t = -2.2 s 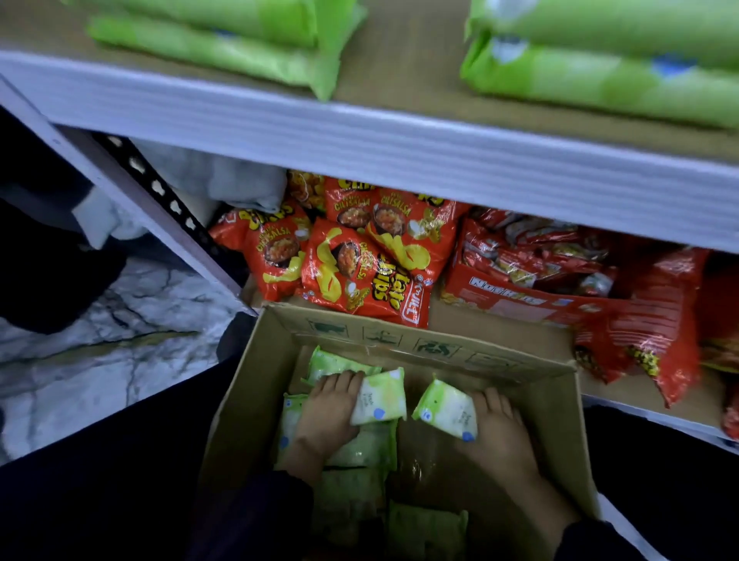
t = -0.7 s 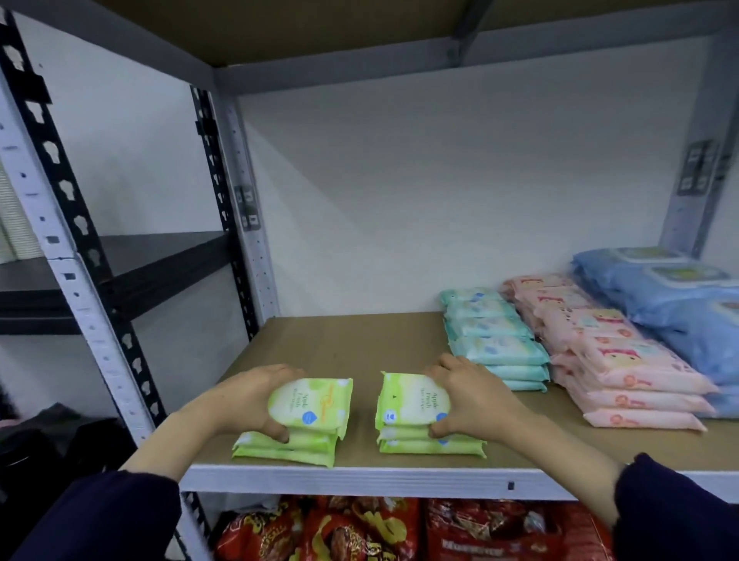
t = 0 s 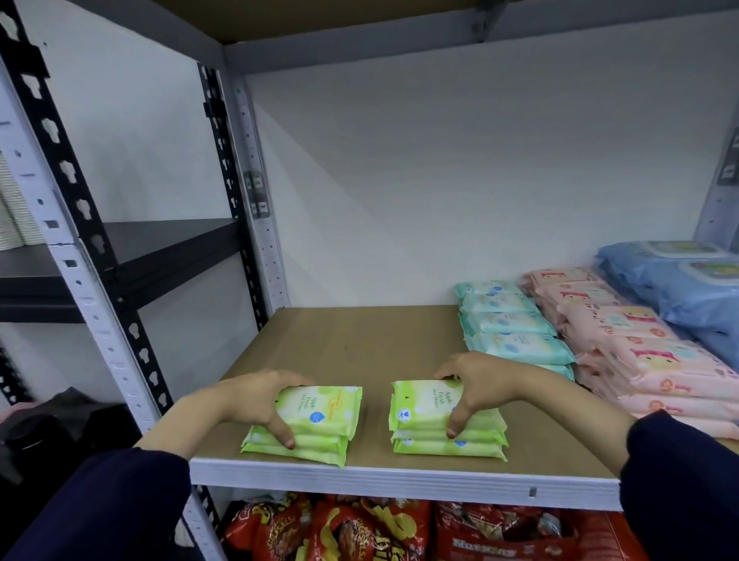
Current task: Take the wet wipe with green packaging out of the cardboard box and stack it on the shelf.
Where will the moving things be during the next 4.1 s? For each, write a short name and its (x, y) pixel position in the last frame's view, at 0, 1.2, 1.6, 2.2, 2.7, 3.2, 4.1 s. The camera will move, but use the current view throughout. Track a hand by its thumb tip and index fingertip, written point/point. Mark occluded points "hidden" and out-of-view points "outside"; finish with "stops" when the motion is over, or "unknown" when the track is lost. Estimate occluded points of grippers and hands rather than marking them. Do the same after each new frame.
green wet wipe pack: (312, 409) (307, 410) (312, 410) (307, 410) (281, 406) (272, 407) (272, 407)
green wet wipe pack: (300, 440) (300, 440) (303, 438) (297, 437) (271, 434) stops
green wet wipe pack: (296, 453) (296, 453) (298, 453) (292, 450) (266, 446) stops
left hand: (300, 442)/(321, 383) (294, 444)/(319, 384) (301, 453)/(327, 395) (295, 450)/(315, 400) (269, 449)/(289, 399) (327, 410)/(328, 363) (395, 419)/(406, 384)
right hand: (442, 432)/(435, 392) (433, 430)/(417, 382) (428, 440)/(420, 407) (427, 439)/(417, 409) (429, 440)/(418, 403) (433, 422)/(415, 384) (470, 426)/(444, 380)

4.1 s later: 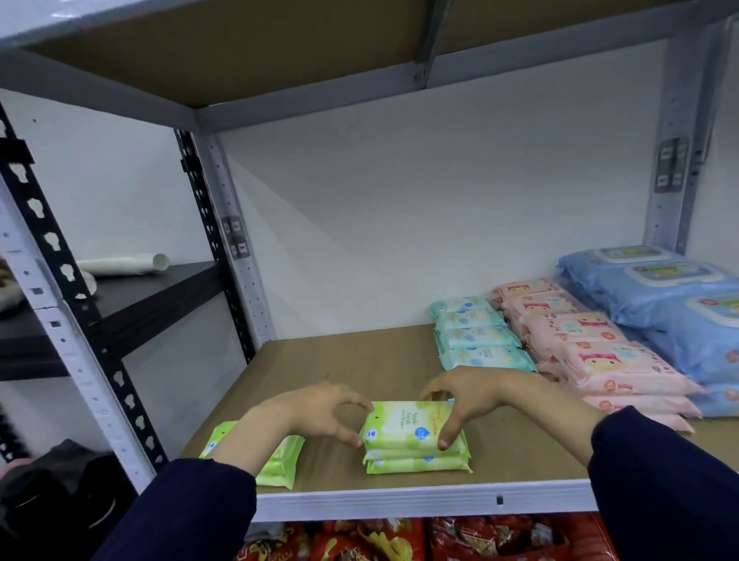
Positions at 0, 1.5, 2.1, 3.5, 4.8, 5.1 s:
green wet wipe pack: (412, 425) (412, 424) (411, 425) (390, 364) stops
green wet wipe pack: (269, 466) (269, 466) (269, 466) (269, 466) (269, 466) (247, 466)
green wet wipe pack: (268, 480) (268, 480) (268, 480) (268, 480) (268, 480) (246, 482)
green wet wipe pack: (416, 452) (415, 451) (414, 450) (390, 384) stops
green wet wipe pack: (417, 465) (415, 465) (416, 465) (391, 394) stops
left hand: (365, 441)/(377, 407) (395, 467)/(374, 403) (392, 462)/(372, 403) (373, 399)/(362, 354) (224, 468)/(207, 425) (222, 474)/(213, 430)
right hand: (433, 441)/(412, 399) (433, 466)/(435, 393) (437, 462)/(444, 398) (419, 386)/(417, 344) (296, 475)/(319, 426) (256, 489)/(269, 420)

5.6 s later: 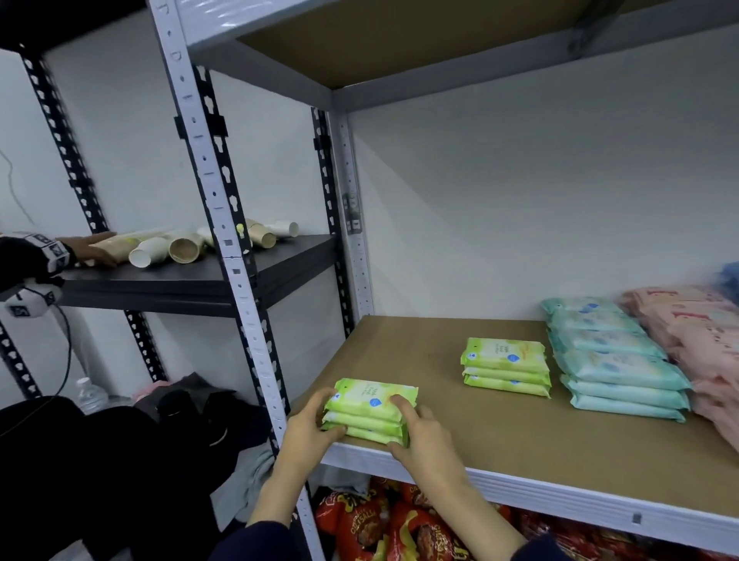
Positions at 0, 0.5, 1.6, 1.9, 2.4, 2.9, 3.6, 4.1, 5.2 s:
green wet wipe pack: (371, 399) (475, 396) (502, 361) (502, 338) (510, 323) stops
green wet wipe pack: (505, 355) (505, 355) (502, 334) (503, 315) (508, 304) stops
green wet wipe pack: (366, 420) (474, 420) (497, 380) (497, 354) (506, 338) (505, 338) (504, 337) (511, 337) (511, 337)
green wet wipe pack: (364, 434) (473, 433) (496, 390) (496, 363) (505, 346) stops
green wet wipe pack: (506, 375) (506, 375) (500, 347) hidden hidden hidden hidden hidden hidden
left hand: (343, 432)/(350, 390) (442, 433)/(442, 390) (469, 388)/(472, 355) (472, 359)/(477, 332) (483, 346)/(488, 319) (483, 345)/(487, 320) (477, 334)/(484, 318) (537, 405)/(529, 382) outside
right hand: (389, 434)/(387, 384) (504, 432)/(499, 384) (550, 394)/(528, 350) (539, 367)/(529, 329) (550, 349)/(539, 317) (546, 348)/(537, 317) (540, 337)/(540, 331) (553, 403)/(564, 394) outside

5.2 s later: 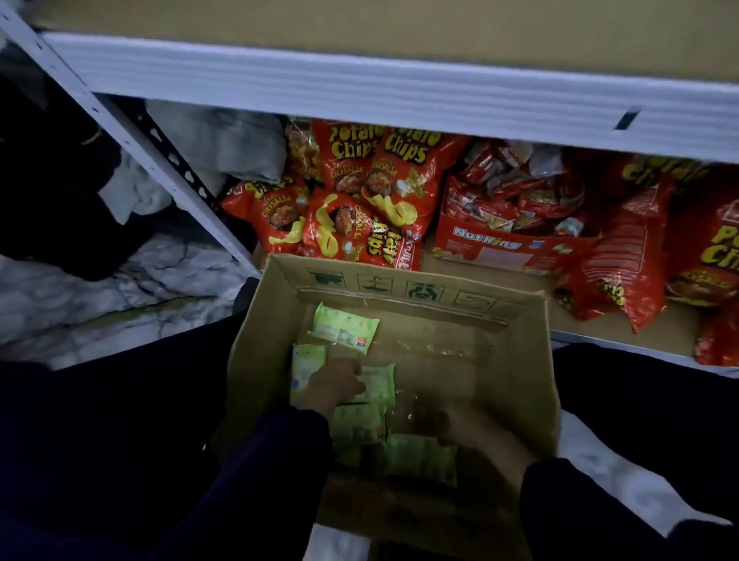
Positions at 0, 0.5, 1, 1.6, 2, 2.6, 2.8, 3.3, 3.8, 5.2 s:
green wet wipe pack: (367, 384) (367, 384) (380, 374) (385, 371) (380, 360) (347, 269) (325, 180) outside (334, 26) outside
green wet wipe pack: (420, 458) (415, 459) (428, 378) (417, 378) (442, 372) (454, 307) (485, 215) outside outside (566, 11)
left hand: (365, 384)/(359, 370) (354, 410)/(353, 401) (391, 385)/(372, 392) (391, 391)/(371, 352) (373, 374)/(364, 335) (337, 293)/(350, 210) (308, 212)/(332, 84) (294, 30)/outside (310, 66)/outside (364, 154)/(402, 107)
right hand: (438, 438)/(434, 421) (440, 446)/(425, 433) (430, 403)/(436, 402) (411, 403)/(430, 356) (437, 393)/(459, 359) (448, 339)/(468, 255) (472, 269)/(502, 146) (536, 15)/outside (530, 50)/outside (493, 200)/(467, 125)

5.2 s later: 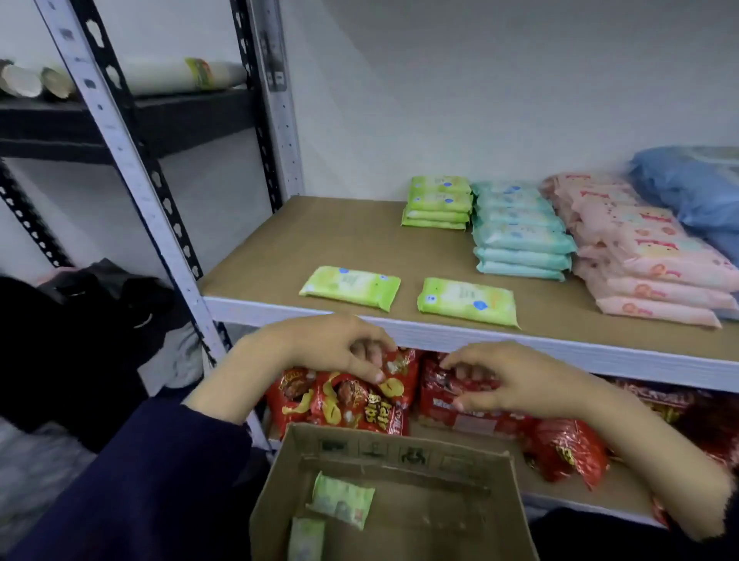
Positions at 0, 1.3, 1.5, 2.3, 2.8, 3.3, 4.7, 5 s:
green wet wipe pack: (306, 540) (313, 554) (331, 545) (337, 559) (355, 487) (355, 390) (359, 278) (358, 278)
green wet wipe pack: hidden outside (400, 551) (414, 543) (443, 501) (457, 422) (474, 290) (474, 291)
left hand: (385, 376)/(399, 349) outside/(296, 560) outside/(310, 536) outside/(318, 539) (345, 498)/(341, 461) (338, 407)/(344, 351) (342, 297)/(362, 259) (341, 300)/(362, 263)
right hand: (445, 399)/(430, 359) outside outside outside/(428, 531) (439, 530)/(456, 485) (456, 461)/(471, 398) (466, 309)/(466, 289) (466, 309)/(462, 288)

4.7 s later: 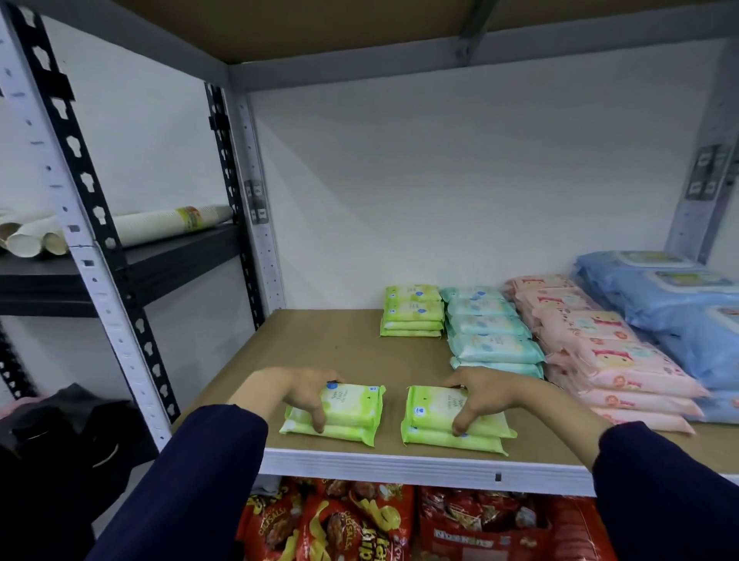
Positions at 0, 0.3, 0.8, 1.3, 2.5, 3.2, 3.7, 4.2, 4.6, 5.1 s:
green wet wipe pack: (329, 430) (329, 430) (303, 431) stops
green wet wipe pack: (341, 405) (339, 405) (313, 404) stops
left hand: (324, 427)/(343, 380) (324, 431)/(343, 384) (298, 435)/(319, 388) (319, 399)/(324, 365) outside outside outside outside outside outside
right hand: (450, 432)/(448, 408) (450, 432)/(444, 406) (447, 429)/(442, 401) (445, 404)/(436, 366) outside outside outside outside outside outside

